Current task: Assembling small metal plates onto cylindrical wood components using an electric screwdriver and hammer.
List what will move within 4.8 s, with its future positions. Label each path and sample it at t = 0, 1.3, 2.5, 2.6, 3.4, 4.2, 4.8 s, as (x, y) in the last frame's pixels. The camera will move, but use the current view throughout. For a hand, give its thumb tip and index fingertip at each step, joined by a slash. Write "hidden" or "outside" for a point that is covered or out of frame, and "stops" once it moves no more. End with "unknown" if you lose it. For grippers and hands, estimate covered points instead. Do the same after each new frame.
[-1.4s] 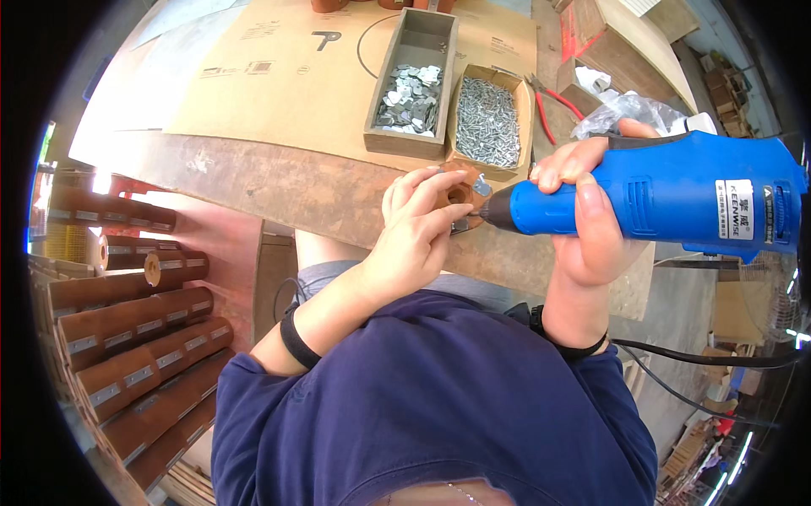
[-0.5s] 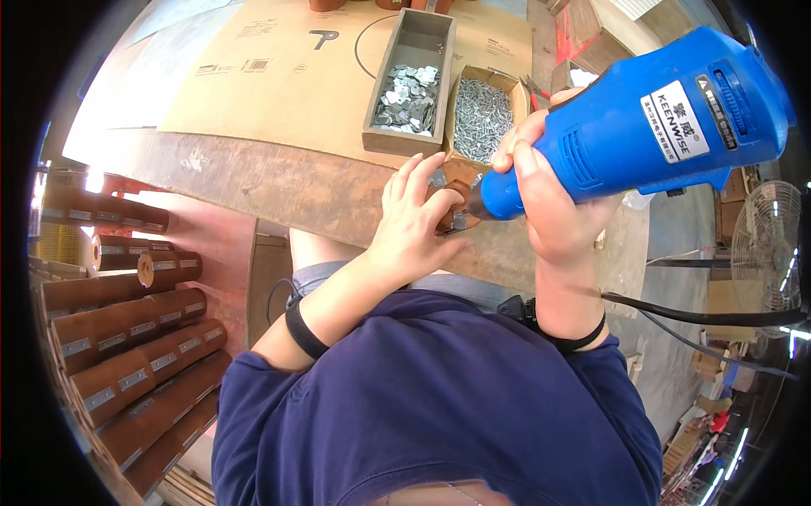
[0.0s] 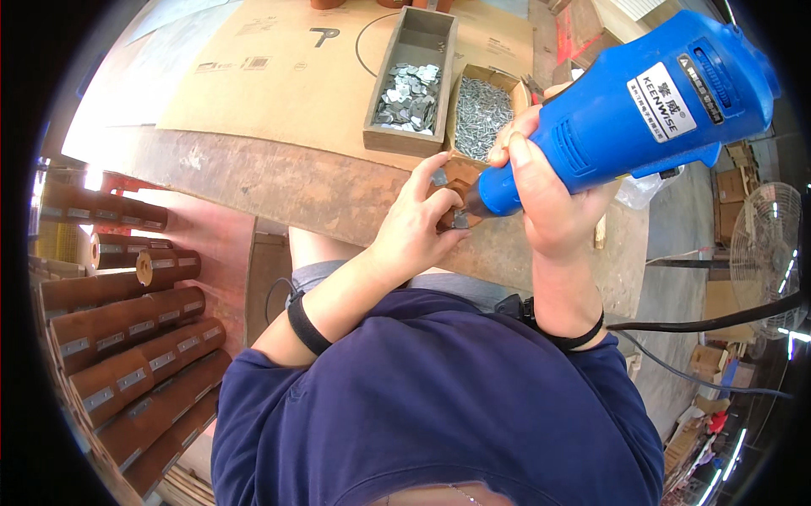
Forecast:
blue electric screwdriver: (596, 129) (579, 211) (569, 218) (568, 216) (571, 217) (570, 226) (573, 228)
brown wooden cylinder with metal plates: (456, 195) (450, 198) (453, 203) (453, 201) (497, 143) outside outside
left hand: (459, 235)/(457, 210) (438, 238)/(435, 163) (455, 243)/(461, 182) (450, 243)/(457, 187) (490, 188)/(467, 126) (488, 10)/outside (458, 17)/outside
right hand: (508, 142)/(551, 89) (585, 191)/(584, 193) (579, 200)/(573, 203) (578, 199)/(573, 201) (574, 203)/(570, 205) (569, 220)/(569, 216) (573, 221)/(571, 215)

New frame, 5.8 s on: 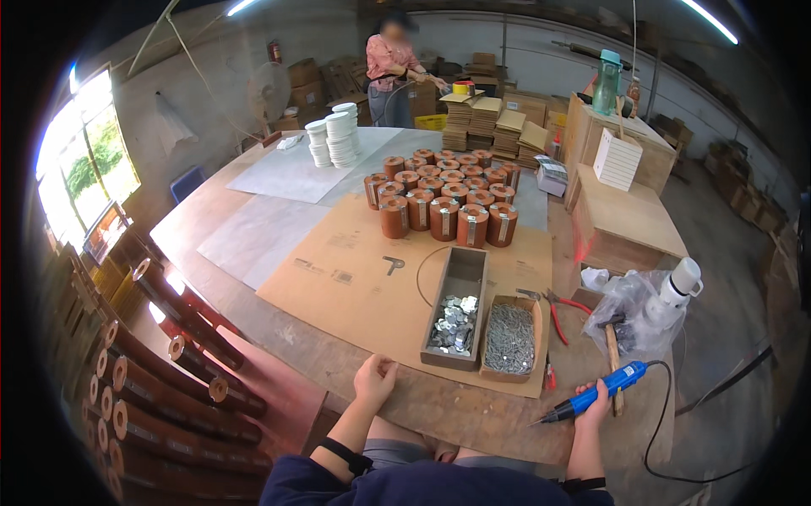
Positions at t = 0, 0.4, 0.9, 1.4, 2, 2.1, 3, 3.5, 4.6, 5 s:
blue electric screwdriver: (596, 393) (596, 393) (596, 392) (610, 381) (627, 368) (625, 369) (612, 379) stops
left hand: (395, 365)/(388, 362) (401, 365)/(393, 363) (384, 306)/(398, 259) (457, 464)/(472, 438) (421, 400)/(428, 370) (424, 392)/(431, 362) (386, 471)/(396, 450) outside/(264, 498) unknown
right hand: (602, 380)/(599, 382) (603, 379)/(599, 381) (606, 376)/(601, 379) (514, 404)/(504, 407) (611, 377)/(613, 375) (615, 377)/(616, 375) (606, 418)/(598, 419) (594, 382)/(588, 383) (616, 362)/(608, 365) (611, 360)/(604, 362)

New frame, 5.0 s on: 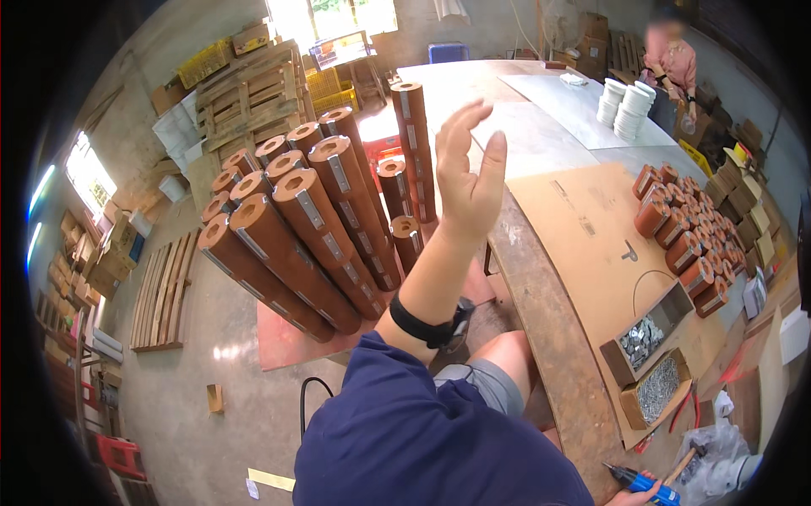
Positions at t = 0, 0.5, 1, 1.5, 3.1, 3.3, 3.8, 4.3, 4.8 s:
brown wooden cylinder with metal plates: (407, 235) (407, 235) (403, 229) (403, 231) (478, 274) (547, 306) (617, 408) (611, 411) (610, 408)
left hand: (494, 143)/(483, 113) (422, 237)/(406, 217) (421, 250)/(407, 235) (415, 252)/(406, 233) (475, 296)/(463, 277) (534, 340)/(538, 311) (588, 427)/(610, 411) (582, 429)/(607, 388) (575, 423)/(601, 385)

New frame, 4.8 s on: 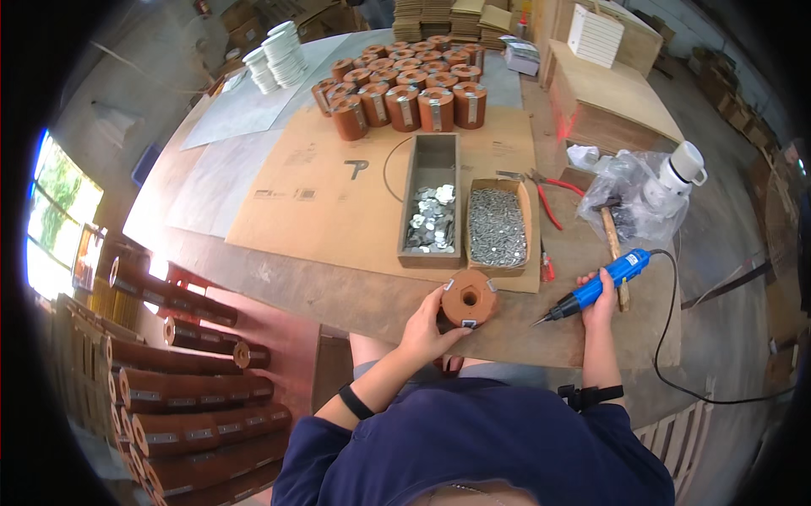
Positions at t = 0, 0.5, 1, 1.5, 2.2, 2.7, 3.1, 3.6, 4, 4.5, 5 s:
blue electric screwdriver: (597, 287) (597, 287) (597, 287) (597, 286) (598, 285) (570, 275) stops
wooden-handled hammer: (613, 243) (613, 243) (613, 243) (613, 243) (613, 243) (613, 243) (613, 244) (614, 231) (625, 209) (508, 314) (484, 315)
left hand: (467, 331)/(446, 286) (468, 330)/(453, 273) (478, 330)/(465, 267) (490, 337)/(493, 279) (482, 338)/(493, 293) (482, 327)/(484, 273) (490, 326)/(479, 267) (474, 328)/(456, 257) (482, 328)/(456, 274) (479, 345)/(452, 284) (484, 330)/(447, 283)
right hand: (604, 270)/(599, 272) (602, 270)/(597, 272) (603, 268)/(597, 271) (603, 268)/(598, 269) (601, 266)/(594, 270) (555, 280)/(577, 262) (605, 247)/(611, 241) (615, 256)/(620, 251) (619, 249)/(628, 237) (535, 355)/(539, 314) (522, 354)/(518, 314)

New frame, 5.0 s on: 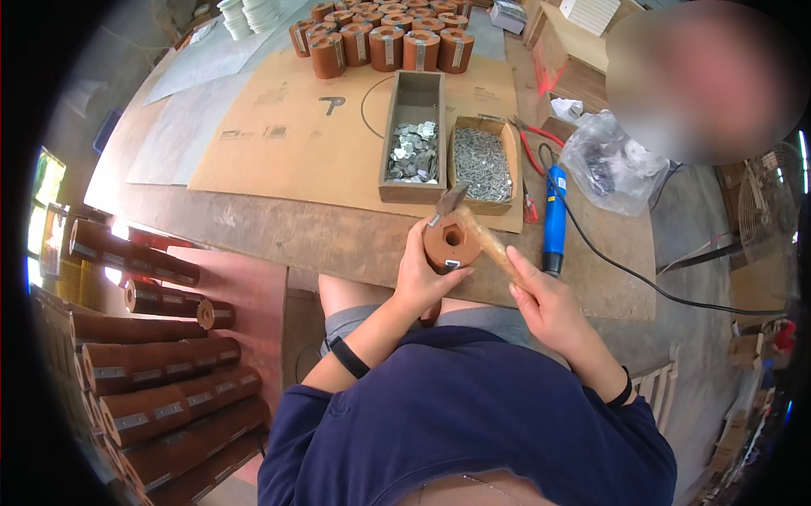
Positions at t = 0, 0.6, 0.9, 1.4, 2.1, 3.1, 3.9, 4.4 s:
wooden-handled hammer: (487, 240) (476, 245) (475, 245) (474, 246) (486, 238) (490, 239) (497, 232) (557, 217)
left hand: (469, 270)/(431, 219) (469, 271)/(431, 220) (469, 271)/(431, 220) (469, 272)/(432, 221) (469, 272)/(433, 219) (470, 272)/(434, 220) (468, 273)/(429, 219) (451, 276)/(440, 218)

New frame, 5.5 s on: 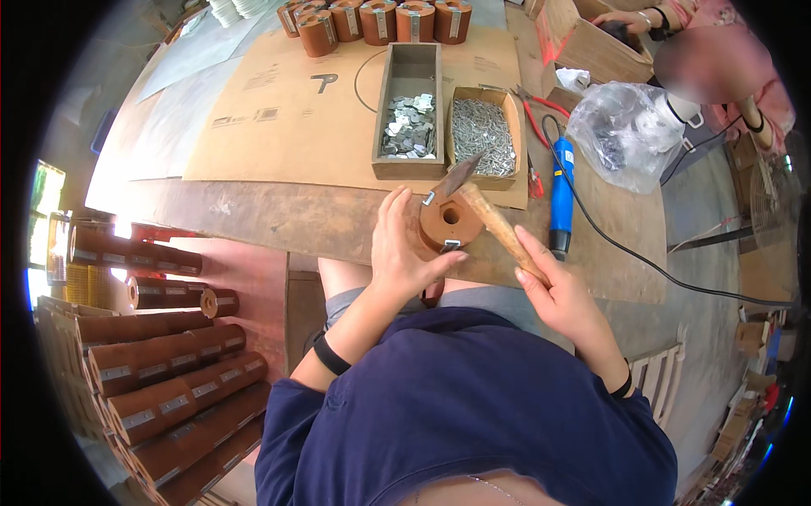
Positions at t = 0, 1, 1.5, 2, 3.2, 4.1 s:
wooden-handled hammer: (495, 221) (473, 231) (471, 231) (571, 182) (602, 171) (602, 171)
left hand: (456, 253)/(415, 194) (470, 251)/(430, 194) (469, 250)/(431, 193) (456, 255)/(421, 195) (476, 246)/(459, 176) (484, 246)/(477, 186)
right hand: (525, 274)/(524, 228) (516, 282)/(505, 237) (514, 278)/(506, 233) (565, 244)/(579, 196) (572, 183)/(577, 174) (542, 202)/(572, 180)

